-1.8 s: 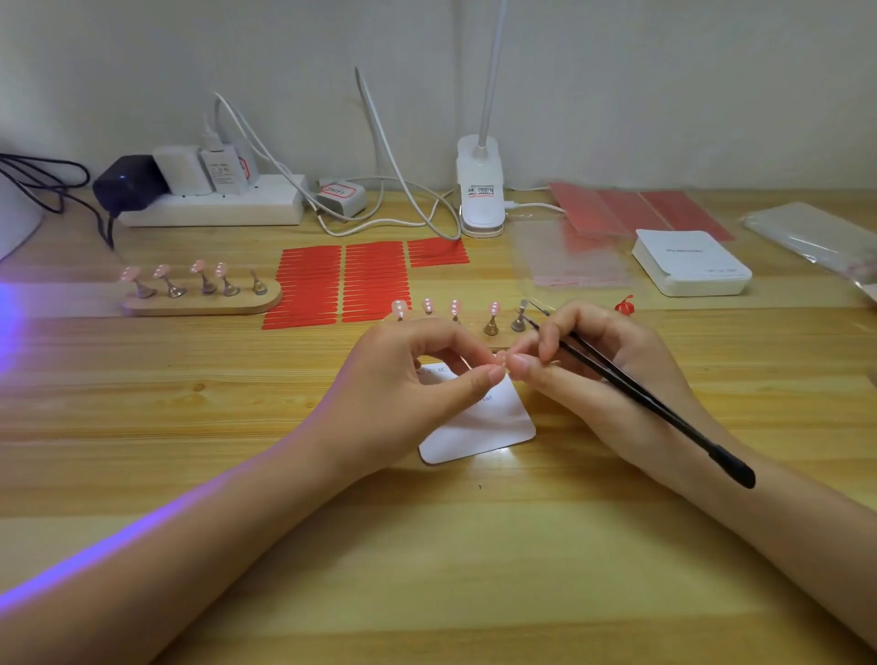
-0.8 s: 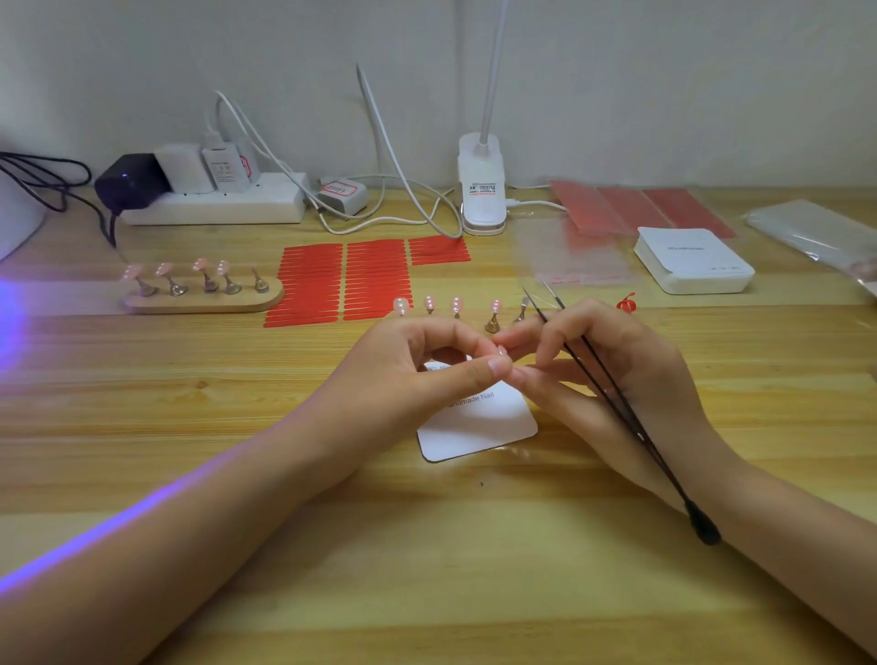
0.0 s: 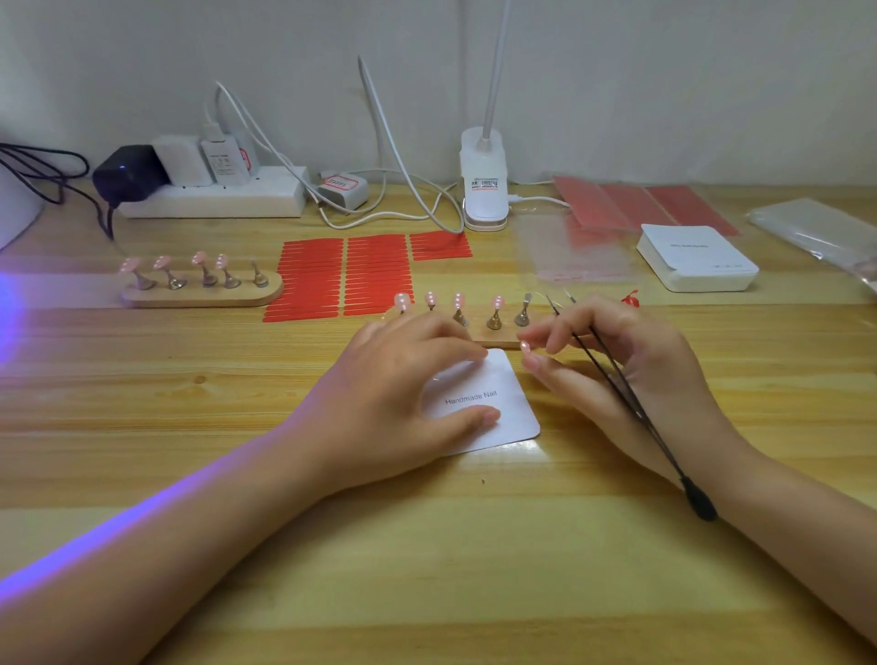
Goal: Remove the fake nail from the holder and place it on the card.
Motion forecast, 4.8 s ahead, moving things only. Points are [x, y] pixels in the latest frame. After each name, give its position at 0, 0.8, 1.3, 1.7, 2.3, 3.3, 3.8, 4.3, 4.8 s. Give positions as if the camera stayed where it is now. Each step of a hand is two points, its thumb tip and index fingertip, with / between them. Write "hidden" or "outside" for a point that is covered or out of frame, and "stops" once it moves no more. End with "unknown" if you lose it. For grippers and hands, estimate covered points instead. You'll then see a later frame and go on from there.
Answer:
black tweezers: [634, 407] [610, 421] [610, 424] [608, 426] [719, 378] [650, 390] [650, 398] [647, 395] [651, 406]
small pink dotted fake nail: [525, 347] [504, 378] stops
left hand: [502, 411]/[491, 361] [507, 424]/[506, 367] [507, 422]/[510, 379] [506, 421]/[511, 382] [504, 422]/[499, 367] [500, 428]/[500, 373] stops
right hand: [517, 359]/[549, 354] [499, 392]/[512, 384] [503, 393]/[512, 384] [502, 391]/[512, 384] [603, 278]/[537, 328] [528, 369]/[544, 390] [532, 368]/[546, 394] [522, 371]/[548, 393] [526, 372]/[553, 399]

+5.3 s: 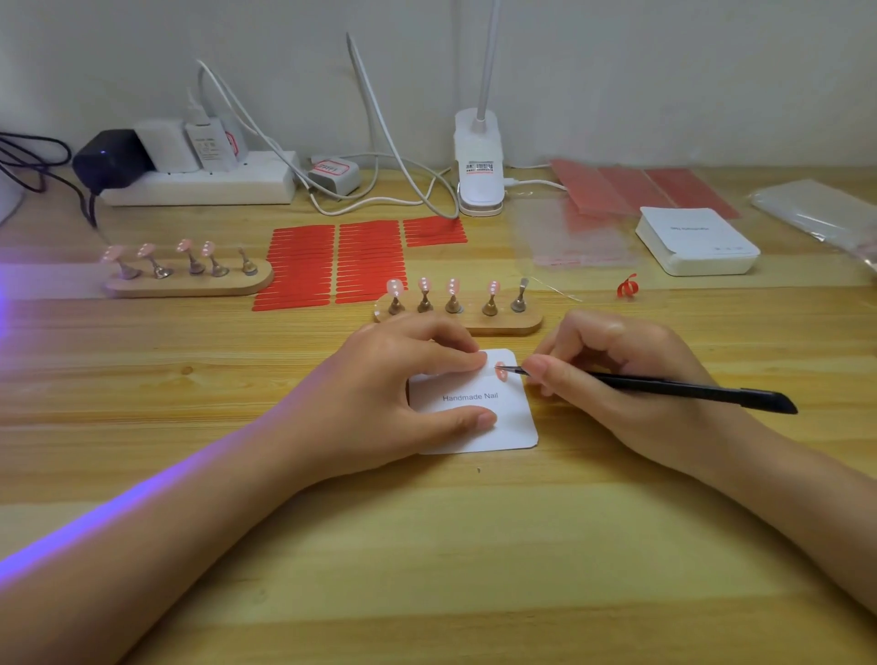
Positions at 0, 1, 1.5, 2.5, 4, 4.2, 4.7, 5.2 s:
black tweezers: [648, 387] [656, 378] [689, 341] [682, 344] [615, 339] [615, 340] [619, 327] [643, 288]
pink dotted fake nail: [493, 287] [493, 287] [493, 287] [493, 287] [493, 287] [493, 287] [493, 286] [504, 259]
left hand: [492, 415]/[494, 362] [496, 410]/[496, 360] [503, 401]/[489, 357] [508, 298]/[496, 289] [504, 303]/[493, 300] stops
right hand: [522, 357]/[551, 383] [531, 351]/[557, 381] [586, 294]/[559, 319] [551, 326]/[566, 314] [514, 304]/[521, 302] [512, 306]/[523, 303] [512, 297]/[512, 294] [531, 265]/[544, 271]

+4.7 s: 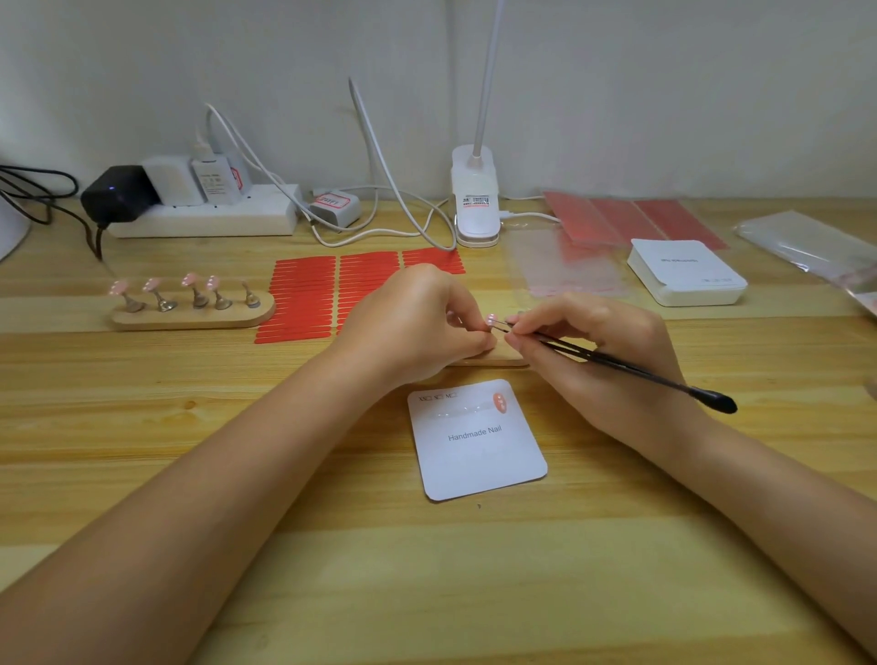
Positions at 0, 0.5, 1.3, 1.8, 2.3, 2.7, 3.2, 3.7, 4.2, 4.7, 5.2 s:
black tweezers: [614, 362] [635, 325] [644, 339] [649, 379] [634, 472] [608, 498] [598, 503] [606, 481] [665, 408] [600, 438] [583, 442]
pink dotted fake nail: [491, 321] [501, 295] [509, 301] [489, 332] [491, 392] [484, 390] [479, 397] [480, 397] [491, 407] stops
left hand: [503, 337]/[489, 341] [502, 336]/[489, 339] [482, 384]/[474, 359] [493, 437]/[472, 389] [489, 435]/[456, 400] [493, 437]/[457, 401] [500, 436]/[459, 400] [492, 436]/[461, 397] [481, 432]/[483, 387] [490, 433]/[490, 382] [492, 432]/[492, 376]
right hand: [510, 332]/[509, 329] [527, 300]/[540, 308] [534, 309]/[547, 314] [523, 335]/[526, 332] [508, 410]/[494, 414] [535, 412]/[538, 433] [523, 412]/[529, 434] [508, 402]/[516, 420] [526, 394]/[546, 396] [499, 394]/[516, 384] [491, 414]/[511, 402]

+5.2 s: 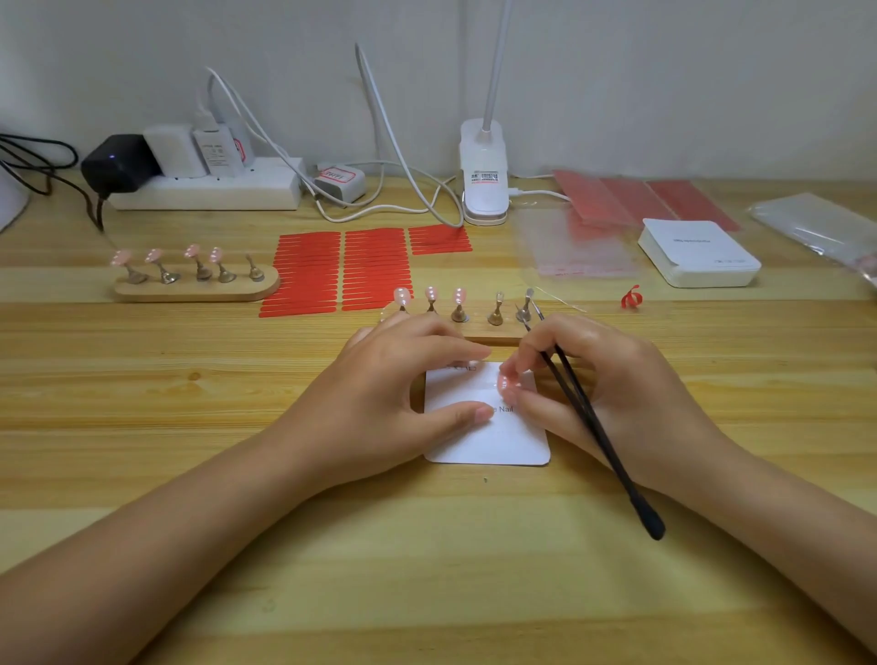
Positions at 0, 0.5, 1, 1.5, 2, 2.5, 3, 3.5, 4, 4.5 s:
black tweezers: [592, 418] [591, 422] [728, 363] [668, 371] [663, 379] [660, 380] [667, 374] [653, 380] stops
right hand: [498, 389]/[520, 377] [499, 388]/[523, 381] [622, 274]/[546, 319] [542, 349]/[580, 383] [537, 359]/[576, 387] [535, 360]/[574, 390] [542, 347]/[582, 378] [530, 362]/[562, 388] stops

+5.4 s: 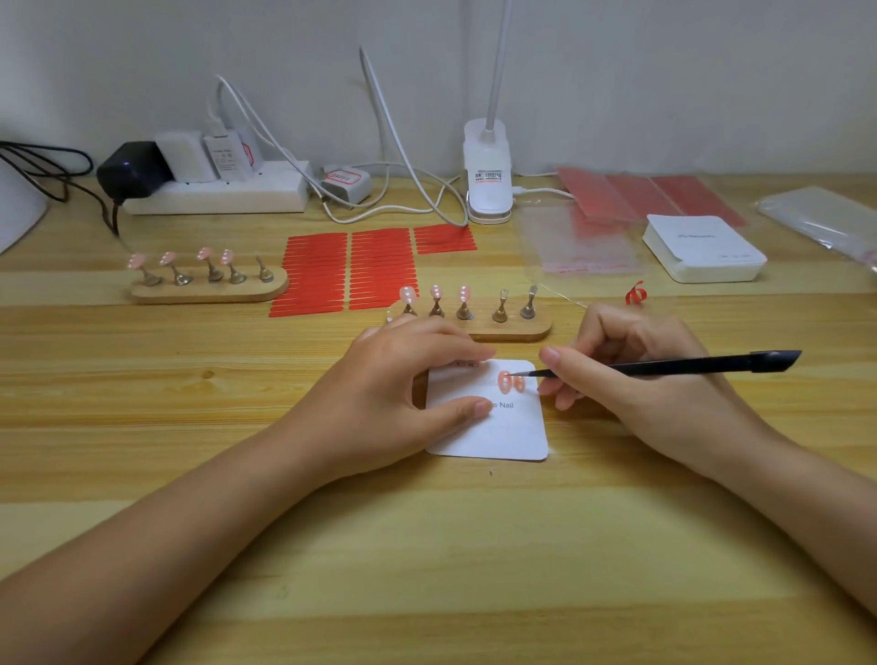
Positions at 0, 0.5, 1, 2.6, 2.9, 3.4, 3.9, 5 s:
black tweezers: [655, 367] [687, 337] [678, 338] [585, 322] [588, 301] [587, 288] [587, 280] [578, 327]
left hand: [493, 399]/[501, 351] [495, 368]/[497, 322] [467, 315]/[460, 282] [475, 312]/[472, 300] stops
right hand: [537, 354]/[571, 380] [596, 312]/[568, 321] [569, 332]/[577, 321] [464, 309]/[477, 309] [482, 293]/[507, 296] [489, 282]/[511, 288] [488, 276]/[518, 286] [464, 301]/[482, 309]

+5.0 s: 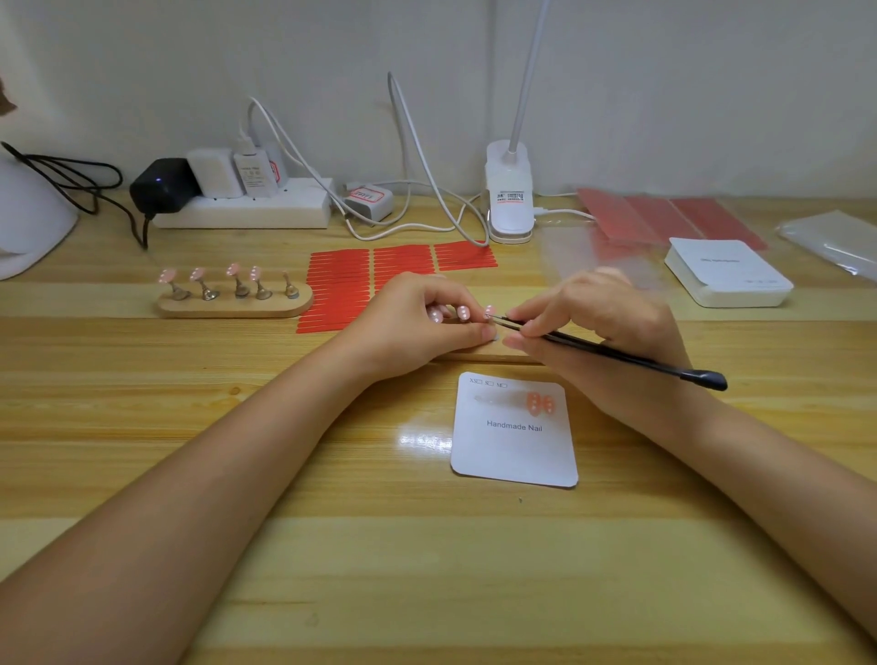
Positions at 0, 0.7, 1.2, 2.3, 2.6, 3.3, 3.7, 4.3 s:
black tweezers: [608, 352] [615, 327] [616, 322] [624, 305] [611, 323] [578, 362] [580, 366] [647, 310]
pink dotted fake nail: [489, 311] [490, 308] [491, 305] [494, 302] [493, 305] [497, 308] [502, 302] [542, 278]
right hand: [492, 324]/[509, 332] [510, 312]/[528, 304] [514, 306]/[528, 300] [520, 285]/[541, 298] [510, 303]/[526, 313] [513, 302]/[531, 323] [523, 297]/[537, 318] [556, 266]/[583, 290]

